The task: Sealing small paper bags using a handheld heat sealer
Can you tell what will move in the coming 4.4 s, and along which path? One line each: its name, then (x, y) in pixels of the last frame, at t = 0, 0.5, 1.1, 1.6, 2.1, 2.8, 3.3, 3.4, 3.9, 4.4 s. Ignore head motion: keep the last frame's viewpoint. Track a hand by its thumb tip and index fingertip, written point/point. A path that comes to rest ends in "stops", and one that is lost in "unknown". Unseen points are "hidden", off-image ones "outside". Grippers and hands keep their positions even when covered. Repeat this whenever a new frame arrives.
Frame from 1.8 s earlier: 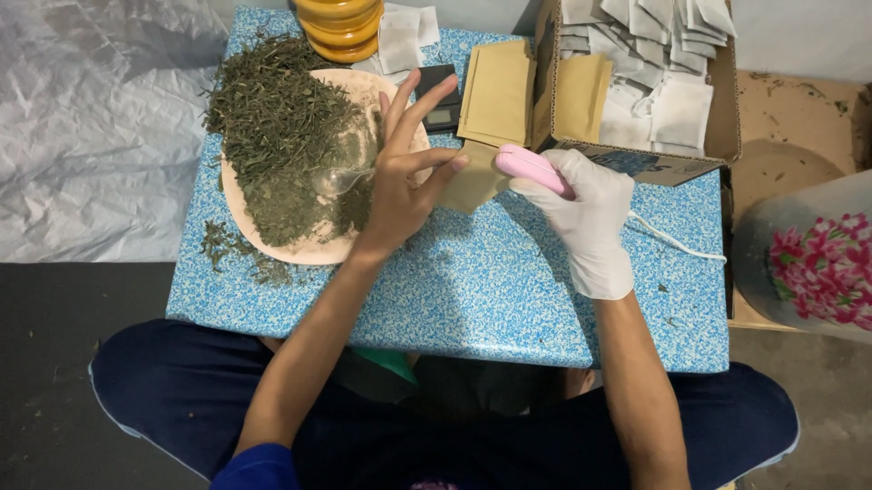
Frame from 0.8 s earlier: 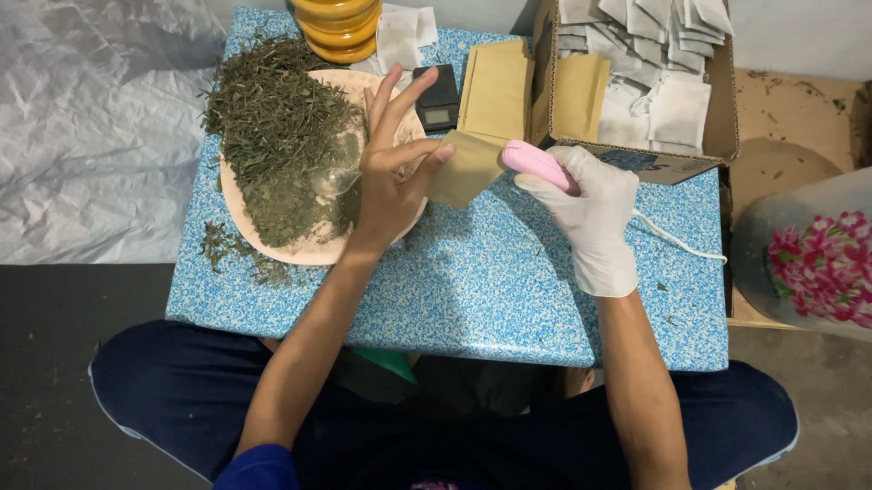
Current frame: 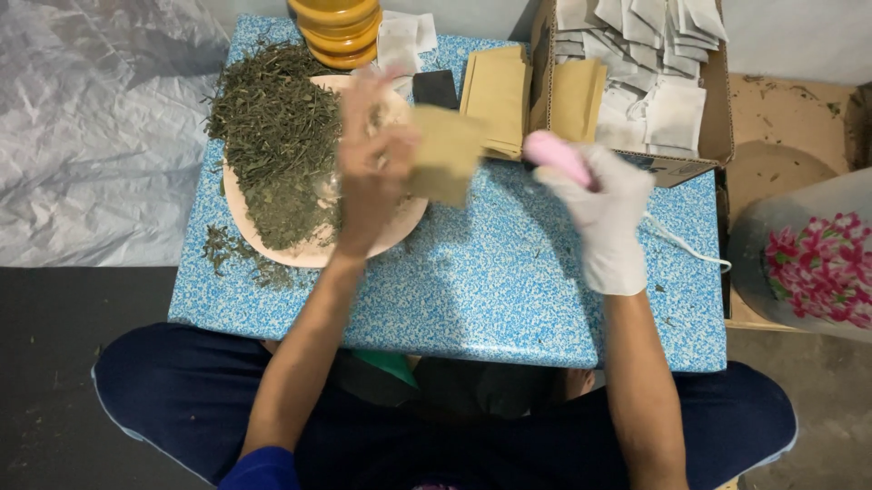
pink handheld heat sealer: (560, 158) (569, 160) (536, 174) (523, 182) (517, 184) (510, 185) stops
brown paper bag: (444, 154) (450, 172) (472, 190) (475, 193) (473, 197) stops
left hand: (416, 135)/(425, 159) (425, 149)/(427, 165) (462, 175)/(462, 177) (473, 181)/(472, 181) (476, 183)/(476, 181) (477, 184)/(479, 181) stops
right hand: (536, 167)/(552, 162) (544, 173)/(573, 140) (496, 200)/(541, 152) (481, 202)/(526, 160) (475, 209)/(513, 164) (481, 202)/(506, 168) (488, 200)/(516, 176) (489, 197)/(521, 181) stops

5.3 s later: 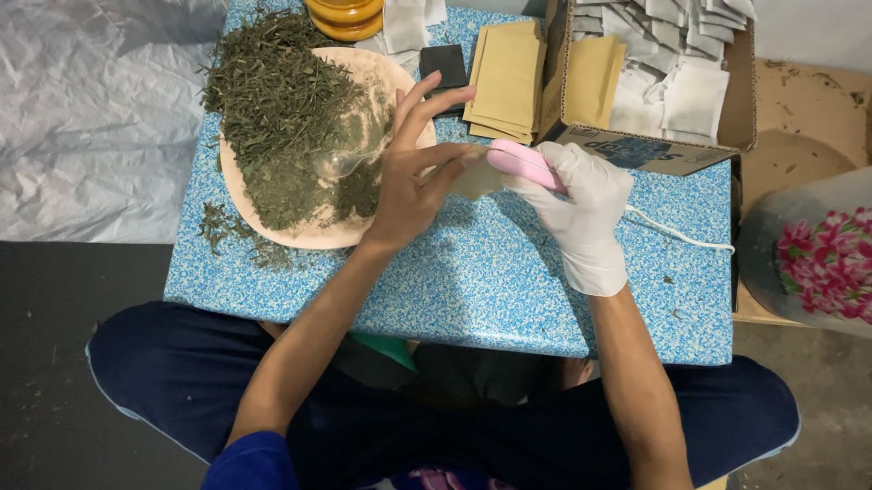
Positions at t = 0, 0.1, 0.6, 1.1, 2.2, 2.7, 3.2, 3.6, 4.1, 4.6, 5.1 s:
pink handheld heat sealer: (525, 165) (525, 164) (528, 163) (530, 161) (541, 160) (545, 158) (556, 154) (602, 139) (572, 145) (593, 148) (565, 171)
brown paper bag: (474, 174) (474, 174) (473, 170) (470, 165) (465, 160) (464, 159) (460, 153) (442, 149) (472, 178) (480, 203) (483, 220)
left hand: (475, 152)/(480, 158) (475, 152)/(482, 157) (472, 152)/(476, 152) (466, 149)/(470, 146) (449, 142)/(458, 143) (445, 139)/(455, 137) (439, 135)/(440, 143) (412, 125)/(423, 128) (461, 150)/(460, 146) (471, 161)/(478, 135) (496, 192)/(511, 173)
right hand: (500, 167)/(536, 165) (500, 169)/(535, 165) (503, 170)/(536, 156) (505, 171)/(537, 156) (516, 171)/(543, 150) (521, 168)/(551, 148) (530, 165)/(553, 142) (583, 153)/(607, 139) (542, 170)/(575, 132) (607, 151)/(569, 150) (594, 166)/(544, 172)

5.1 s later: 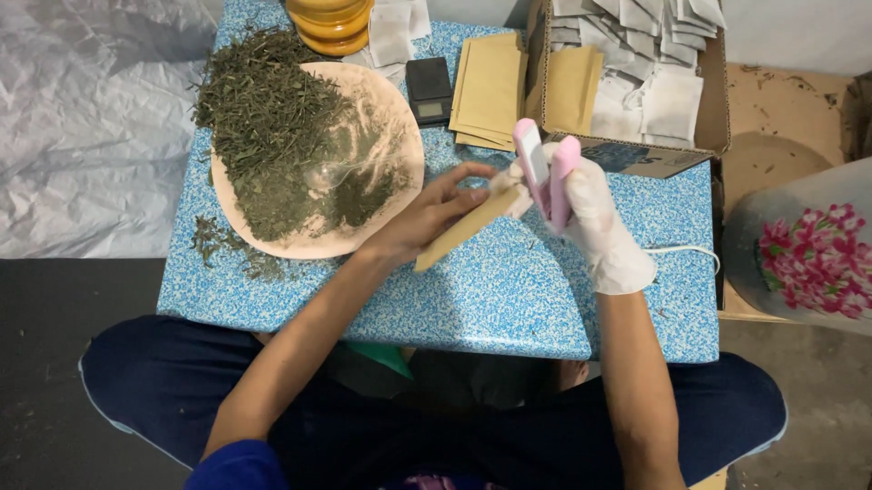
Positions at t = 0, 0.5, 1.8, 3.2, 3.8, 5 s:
pink handheld heat sealer: (548, 174) (573, 159) (518, 168) (498, 150) stops
brown paper bag: (470, 225) (480, 188) (471, 194) (463, 154) (466, 159) (463, 169)
left hand: (482, 196)/(496, 178) (461, 181)/(467, 152) (472, 179)/(474, 170) (455, 144)/(468, 137) (457, 151)/(468, 146) (459, 142)/(467, 148)
right hand: (574, 169)/(528, 176) (602, 141)/(538, 154) (486, 192)/(504, 159) (471, 175)/(507, 137) (478, 174)/(511, 143) (478, 167)/(505, 148)

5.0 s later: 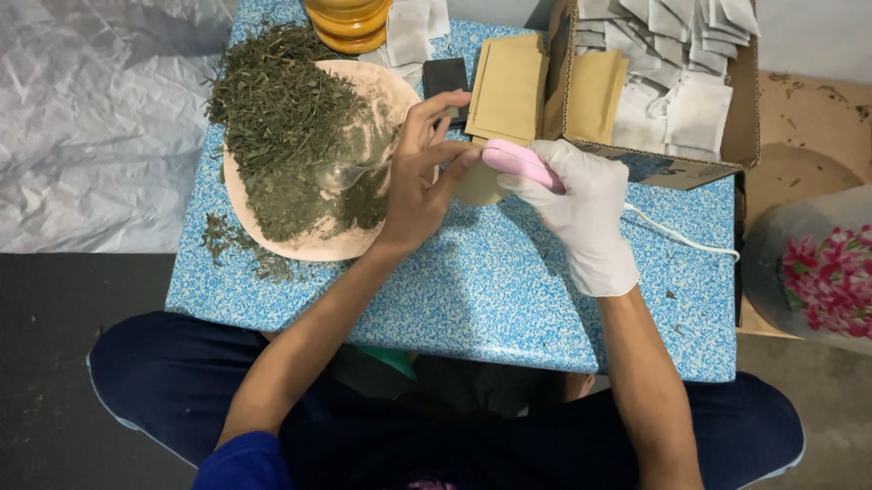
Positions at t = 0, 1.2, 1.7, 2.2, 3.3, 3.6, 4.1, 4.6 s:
pink handheld heat sealer: (519, 162) (526, 160) (537, 156) (550, 159) (480, 218) (486, 226) (515, 227) (515, 227)
brown paper bag: (478, 178) (472, 170) (467, 161) (465, 160) (450, 147) (452, 156) (465, 145) (553, 105)
left hand: (476, 150)/(483, 157) (462, 146)/(473, 145) (446, 135)/(460, 132) (440, 133)/(455, 140) (422, 119)/(438, 122) (423, 121)/(437, 123) (424, 119)/(436, 128) (506, 134)/(493, 82)
right hand: (493, 176)/(523, 158) (503, 170)/(522, 154) (515, 171)/(535, 145) (525, 174)/(547, 149) (460, 256)/(483, 203) (473, 218)/(491, 203) (497, 189)/(499, 158) (591, 149)/(576, 122)

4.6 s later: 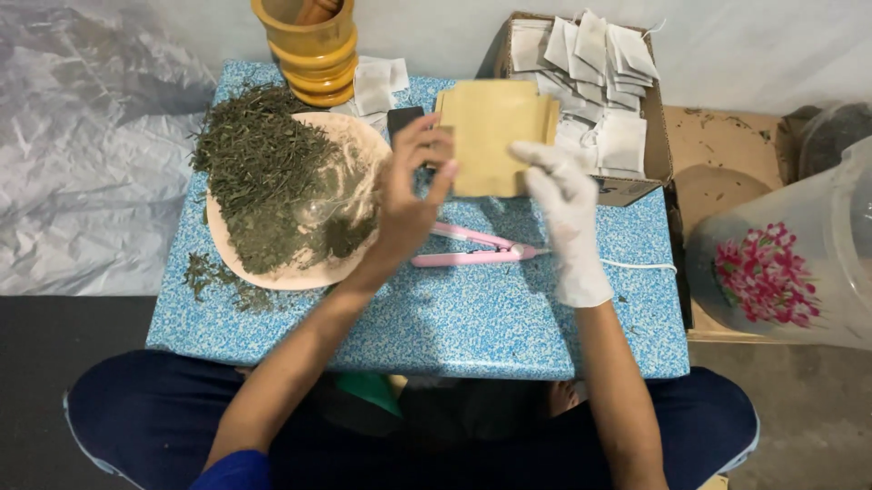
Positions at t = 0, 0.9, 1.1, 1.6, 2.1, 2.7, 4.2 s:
brown paper bag: (492, 137) (548, 118) (536, 123) (531, 131) (533, 127) (546, 112) (529, 131)
white tea bag: (621, 143) (621, 143) (621, 143) (621, 143) (621, 143) (621, 143) (637, 128)
left hand: (456, 162)/(441, 121) (547, 164)/(530, 135) (549, 167)/(533, 147) (558, 168)/(532, 156) (561, 171)/(530, 153) (583, 150)/(571, 107) (600, 138)/(611, 96)
right hand: (527, 171)/(514, 150) (570, 140)/(563, 119) (555, 142)/(550, 130) (550, 146)/(544, 144) (559, 143)/(551, 121) (694, 122)/(700, 91) (661, 127)/(685, 100)

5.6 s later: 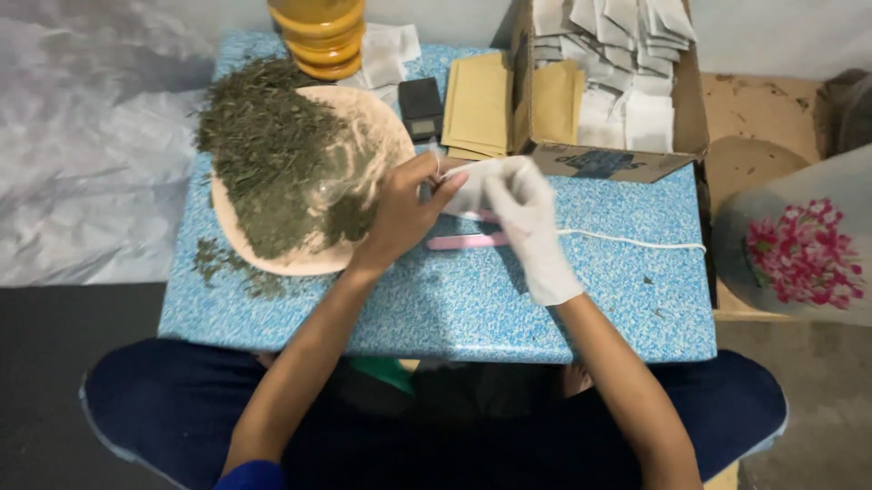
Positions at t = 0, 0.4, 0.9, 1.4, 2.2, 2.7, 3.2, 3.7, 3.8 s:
pink handheld heat sealer: (477, 230) (477, 230) (477, 230) (477, 230) (477, 230) (465, 225) (464, 215) (490, 173) (496, 169)
white tea bag: (471, 188) (460, 194) (462, 196) (484, 187) (468, 182) (442, 162) stops
left hand: (464, 176)/(463, 166) (464, 177)/(468, 179) (460, 179)/(462, 177) (448, 171)/(445, 172) (454, 179)/(450, 178) (428, 158)/(431, 159) (424, 156)/(427, 157) (420, 154)/(420, 153) (420, 151)/(421, 150)
right hand: (488, 180)/(492, 180) (473, 182)/(475, 186) (477, 186)/(477, 188) (510, 170)/(509, 173) (508, 173)/(497, 165) (431, 262)/(442, 177) (453, 252)/(463, 201) (475, 196)/(491, 151) (484, 197)/(510, 150)

